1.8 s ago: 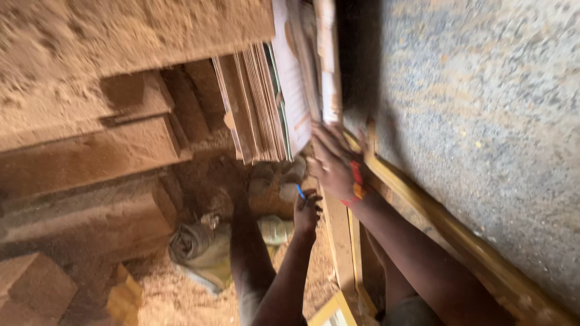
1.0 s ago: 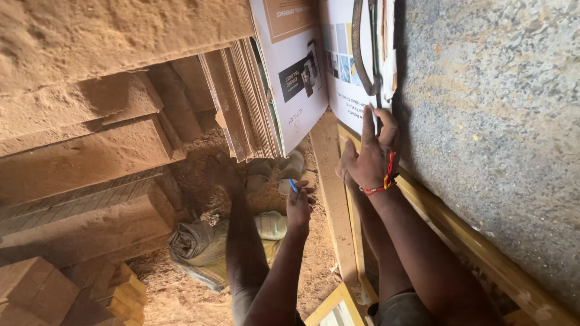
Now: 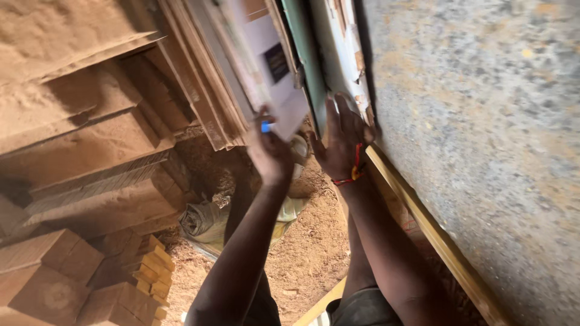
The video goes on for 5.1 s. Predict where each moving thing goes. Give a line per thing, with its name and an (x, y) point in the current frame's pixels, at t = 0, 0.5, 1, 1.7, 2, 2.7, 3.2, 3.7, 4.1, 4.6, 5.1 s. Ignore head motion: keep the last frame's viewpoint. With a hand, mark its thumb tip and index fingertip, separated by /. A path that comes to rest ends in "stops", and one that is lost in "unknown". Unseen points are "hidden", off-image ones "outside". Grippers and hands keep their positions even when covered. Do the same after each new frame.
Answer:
blue pen: (266, 128) (335, 116) (277, 133) (264, 132) (237, 115) (305, 94) (247, 110) (312, 97) (242, 108) (312, 112) (267, 137)
thick laminate sample catalogue: (258, 72) (254, 88) (262, 89) (264, 89) (260, 93) (254, 104) (269, 97) (258, 106) (268, 103) (258, 98) (257, 96)
worn white catalogue with handle: (352, 59) (344, 57) (354, 65) (358, 65) (356, 68) (349, 73) (358, 69) (351, 73) (352, 70) (355, 58) (356, 55)
left hand: (267, 129)/(269, 107) (341, 125)/(331, 97) (262, 136)/(264, 137) (260, 139)/(232, 112) (246, 119)/(245, 114) (315, 98)/(313, 94) (249, 113)/(251, 109) (312, 109)/(310, 102) (249, 116)/(248, 108) (313, 120)/(312, 105) (257, 141)/(253, 125)
right hand: (309, 127)/(333, 96) (314, 124)/(339, 96) (324, 123)/(338, 93) (331, 120)/(341, 93) (326, 118)/(337, 94) (302, 131)/(318, 96) (331, 121)/(323, 96) (301, 125)/(323, 96) (319, 121)/(322, 95) (317, 118)/(329, 95) (319, 120)/(325, 97)

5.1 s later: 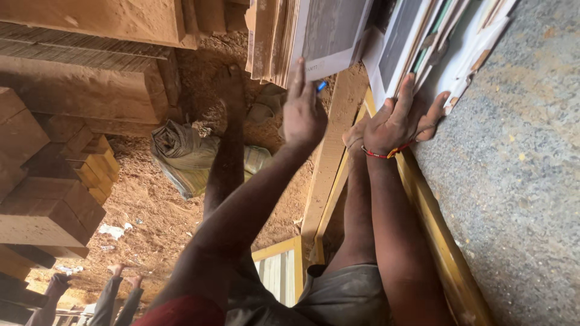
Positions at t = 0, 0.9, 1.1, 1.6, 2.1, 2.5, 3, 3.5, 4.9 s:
blue pen: (321, 88) (382, 70) (376, 74) (304, 57) (377, 71) (371, 68) (299, 50) (360, 63) (295, 50)
thick laminate sample catalogue: (340, 38) (340, 33) (341, 29) (352, 29) (342, 27) (340, 35) (348, 38) (336, 42) (338, 43)
left hand: (309, 88)/(311, 68) (387, 77)/(393, 57) (382, 78)/(392, 53) (293, 61)/(289, 31) (392, 74)/(386, 53) (383, 72)/(382, 48) (308, 51)/(314, 57) (366, 66)/(363, 66) (294, 60)/(289, 44)
right hand: (391, 96)/(409, 75) (380, 96)/(411, 79) (381, 97)/(408, 77) (392, 97)/(411, 74) (382, 93)/(408, 73) (371, 100)/(405, 77) (380, 102)/(402, 77) (361, 94)/(402, 79) (375, 98)/(403, 78)

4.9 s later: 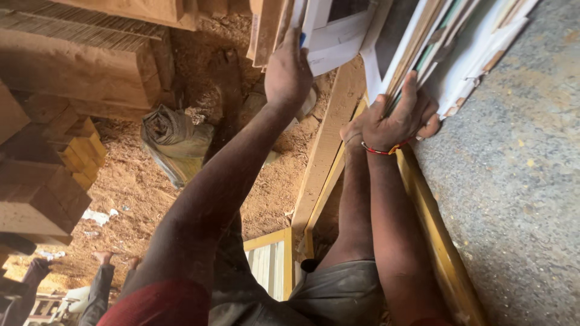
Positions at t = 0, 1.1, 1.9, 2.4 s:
blue pen: (302, 39) hidden (322, 132) (315, 128)
thick laminate sample catalogue: (349, 34) (331, 27) stops
worn white catalogue with handle: (480, 54) (464, 65) (465, 65) (438, 78)
left hand: (301, 49)/(296, 32) (320, 150)/(317, 144) (330, 138)/(332, 129) (324, 129)/(328, 123)
right hand: (383, 95)/(414, 75) (382, 94)/(411, 66) (400, 98)/(409, 80) (364, 33)/(397, 23)

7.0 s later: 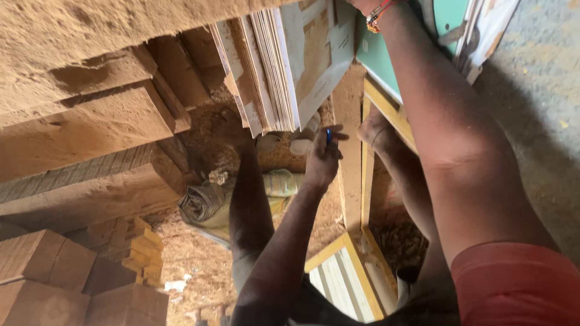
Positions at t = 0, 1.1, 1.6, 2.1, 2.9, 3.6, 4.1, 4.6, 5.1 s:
blue pen: (328, 137) (341, 158) (342, 157) (316, 169) hidden hidden hidden hidden hidden
left hand: (333, 139)/(339, 128) (346, 160)/(352, 150) (347, 158)/(353, 149) (322, 170)/(323, 160) outside outside outside outside outside

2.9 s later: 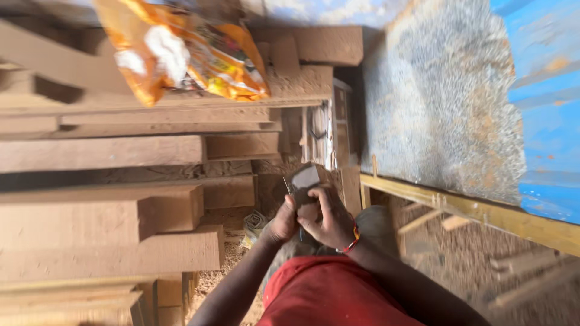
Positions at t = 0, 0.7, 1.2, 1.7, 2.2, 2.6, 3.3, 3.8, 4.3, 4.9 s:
small brown laminate sample: (304, 184) outside outside outside outside outside outside outside outside outside
left hand: (290, 197)/(318, 190) outside outside outside outside outside outside outside outside outside
right hand: (303, 217)/(312, 196) outside outside outside outside outside outside outside outside outside

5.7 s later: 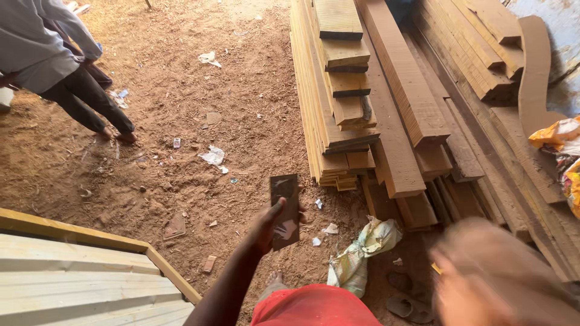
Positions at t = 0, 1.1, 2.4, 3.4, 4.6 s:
blue pen: hidden (294, 251) (276, 178) (332, 214) (327, 218)
small brown laminate sample: (285, 211) (371, 223) (351, 221) (364, 218) (335, 236)
left hand: (286, 201)/(301, 201) (340, 246)/(363, 245) (285, 173)/(290, 176) (348, 222)/(346, 219) (337, 233)/(354, 197)
right hand: (393, 226)/(395, 228) (366, 215)/(362, 212) (351, 223)/(352, 215) (367, 215)/(363, 206) (359, 220)/(357, 205)

